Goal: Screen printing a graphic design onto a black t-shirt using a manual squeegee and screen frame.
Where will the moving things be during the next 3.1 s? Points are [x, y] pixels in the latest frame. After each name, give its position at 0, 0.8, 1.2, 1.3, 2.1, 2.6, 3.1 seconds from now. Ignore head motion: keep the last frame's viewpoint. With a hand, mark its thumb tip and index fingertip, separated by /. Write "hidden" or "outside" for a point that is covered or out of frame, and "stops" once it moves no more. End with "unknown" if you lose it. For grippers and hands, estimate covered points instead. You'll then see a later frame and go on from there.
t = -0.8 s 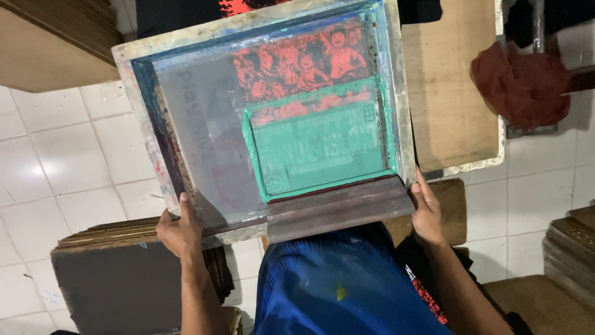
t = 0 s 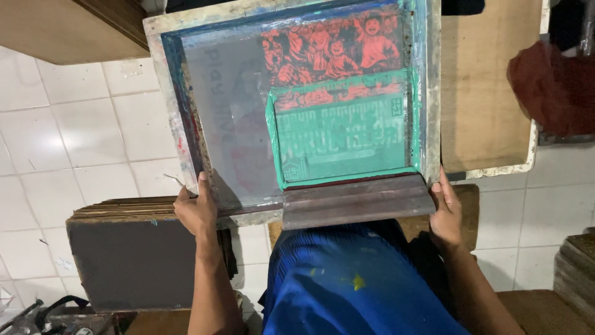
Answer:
left hand: [204, 177]/[196, 187] [207, 178]/[196, 185] [207, 178]/[200, 188] [208, 176]/[201, 188] [208, 174]/[199, 179] [243, 205]/[259, 193] [256, 210]/[260, 207]
right hand: [438, 186]/[442, 169] [437, 189]/[439, 172] [453, 133]/[447, 126] [446, 118]/[437, 118] [445, 114]/[434, 129] [444, 114]/[434, 133] [444, 116]/[436, 136]

